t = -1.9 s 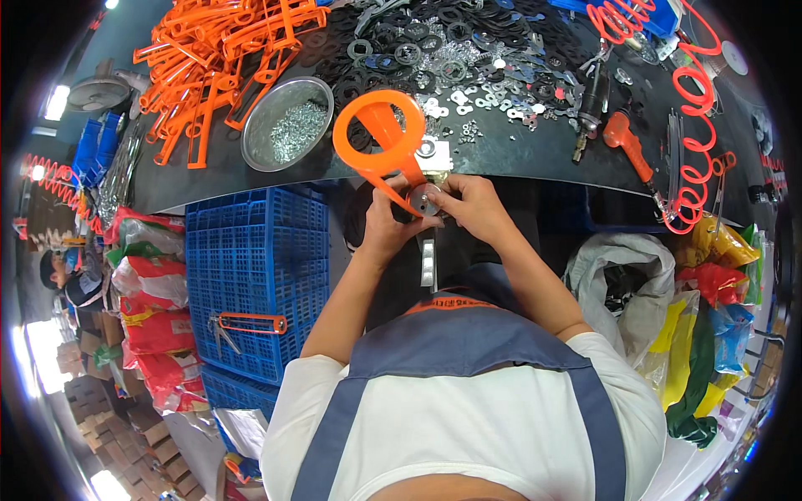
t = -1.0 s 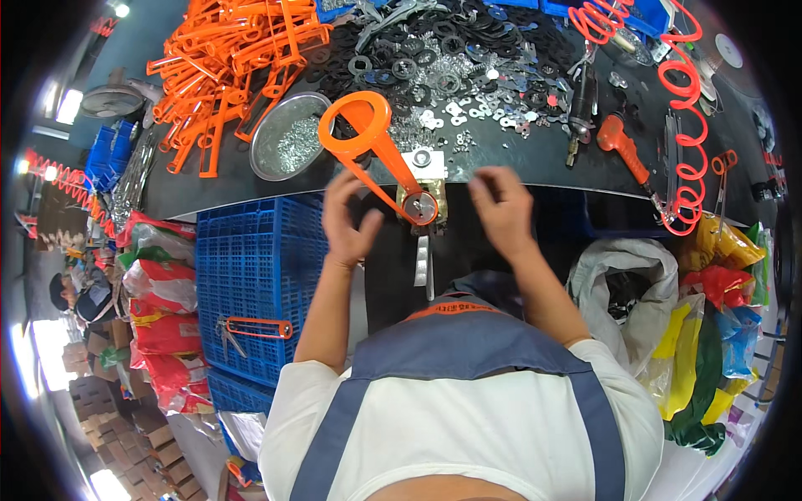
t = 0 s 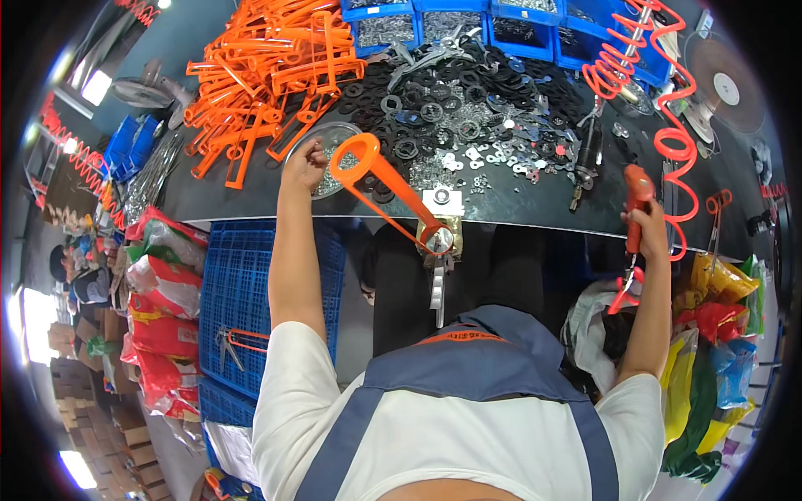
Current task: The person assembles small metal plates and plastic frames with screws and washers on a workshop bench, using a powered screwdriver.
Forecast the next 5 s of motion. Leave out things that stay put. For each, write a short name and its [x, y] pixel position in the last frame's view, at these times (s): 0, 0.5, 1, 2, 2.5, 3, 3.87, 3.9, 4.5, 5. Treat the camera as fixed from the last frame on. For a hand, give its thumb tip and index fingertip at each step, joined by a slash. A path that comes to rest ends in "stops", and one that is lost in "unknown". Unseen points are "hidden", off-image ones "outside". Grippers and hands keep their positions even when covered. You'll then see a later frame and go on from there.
orange caulking gun frame: [391, 190] [391, 190] [391, 190] [406, 197] [445, 197] [435, 182] [435, 182] [435, 182] [435, 182] [448, 180]
orange pistol-grip air screwdriver: [638, 200] [538, 255] [500, 264] [484, 222] [444, 195] [512, 230] [497, 262] [494, 261] [484, 278] [473, 238]
small silver screw: hidden [374, 245] [413, 263] hidden hidden hidden hidden hidden hidden hidden
left hand: [314, 139]/[320, 140] [362, 242]/[370, 239] [396, 258]/[404, 257] [446, 261]/[446, 252] [449, 259]/[446, 254] [390, 262]/[395, 258] [395, 260]/[406, 267] [392, 260]/[404, 269] [401, 258]/[413, 278] [446, 265]/[423, 233]
right hand: [628, 216]/[630, 196] [530, 299]/[513, 268] [500, 302]/[484, 275] [504, 262]/[492, 244] [488, 225]/[497, 227] [535, 275]/[521, 229] [501, 305]/[488, 275] [500, 305]/[487, 275] [493, 316]/[475, 285] [507, 275]/[495, 242]

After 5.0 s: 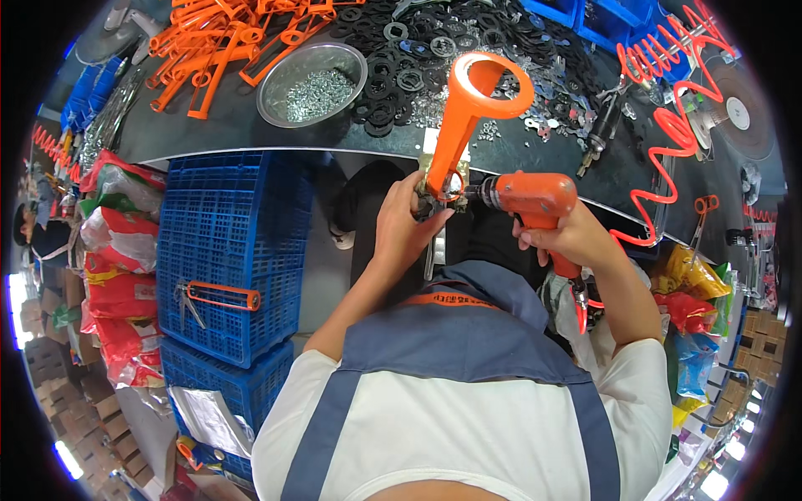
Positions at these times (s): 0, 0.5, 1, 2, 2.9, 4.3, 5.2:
orange caulking gun frame: [464, 123] [470, 120] [445, 116] [297, 148] [446, 115] [430, 107] [453, 99]
orange pistol-grip air screwdriver: [536, 200] [494, 162] [623, 177] [624, 184] stops
black straight air driver: [604, 125] [604, 125] [604, 125] [604, 125] [604, 125] [595, 121] outside
left hand: [445, 216]/[423, 177] [460, 201]/[442, 168] [337, 79]/[313, 54] [233, 148]/[310, 117] [431, 149]/[444, 130] [444, 129]/[441, 126] [458, 130]/[452, 126]
right hand: [524, 238]/[512, 200] [515, 204]/[495, 181] [631, 195]/[628, 183] [463, 215]/[459, 258] [465, 98]/[469, 81] [559, 111]/[572, 102] outside

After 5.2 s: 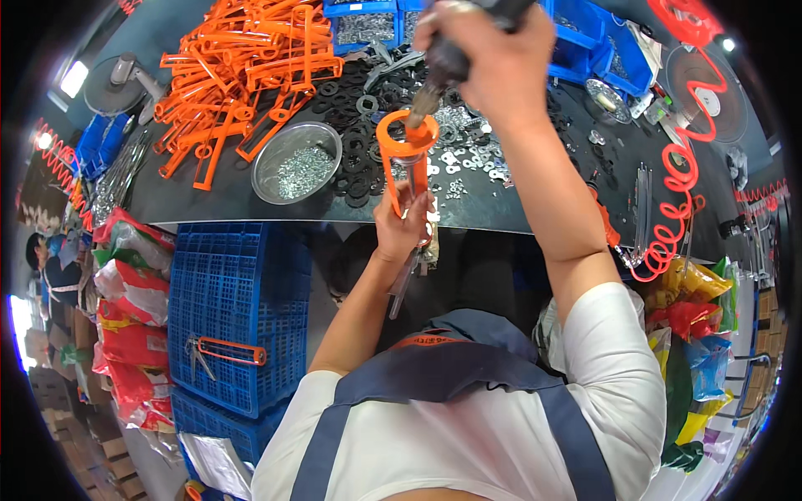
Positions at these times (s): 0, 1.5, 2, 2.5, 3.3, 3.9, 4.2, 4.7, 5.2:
orange caulking gun frame: [409, 169] [292, 250] [243, 318] [228, 350] [239, 346] stops
black straight air driver: [457, 50] [570, 159] stops
small round metal discs: hidden hidden hidden hidden hidden [581, 137] [606, 156] [469, 258] [470, 270]
left hand: [422, 193]/[417, 190] [261, 229]/[287, 210] [228, 322]/[228, 304] [204, 357]/[189, 342] [433, 260]/[449, 254] [437, 256]/[452, 245] [455, 255]/[458, 242] [461, 254]/[467, 248] [468, 264]/[473, 258]
right hand: [435, 7]/outside [397, 257]/[389, 219] [431, 295]/[424, 292] [451, 287]/[445, 282] [604, 139]/[604, 140] [581, 137]/[592, 138] [606, 155]/[607, 160] [475, 270]/[475, 252] [479, 277]/[476, 266]

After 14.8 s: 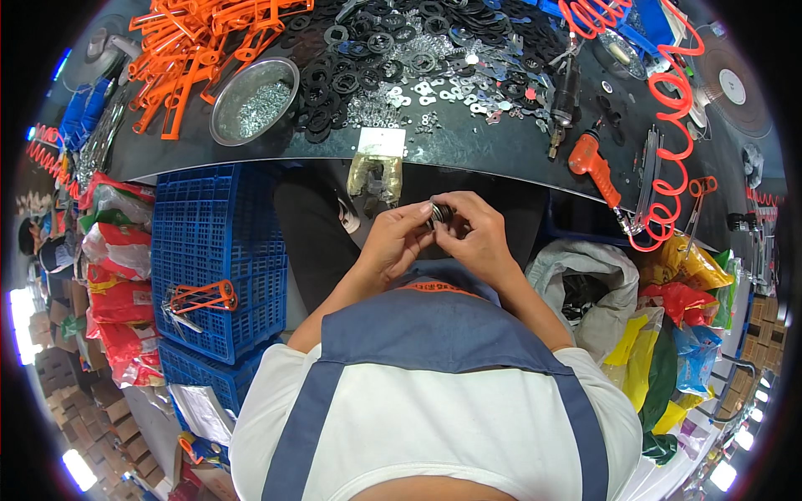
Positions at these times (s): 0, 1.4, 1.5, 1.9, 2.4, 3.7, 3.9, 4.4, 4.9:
small round metal discs: [439, 213] [378, 132] [380, 129] [377, 139] hidden [376, 145] stops
grey metal gun handle: hidden hidden hidden hidden hidden outside outside [307, 8] [306, 33]
left hand: [424, 205]/[440, 205] [380, 127]/[377, 139] [384, 129]/[377, 138] [379, 140]/[374, 137] [367, 141]/[368, 130] outside outside [332, 18]/[355, 16] [415, 3]/outside
right hand: [439, 227]/[440, 201] [385, 135]/[394, 128] [387, 132]/[398, 127] [393, 134]/[394, 134] [579, 112]/[578, 114] [515, 149]/[514, 139] [514, 157]/[515, 148] [507, 149]/[508, 141] [505, 149]/[506, 142]

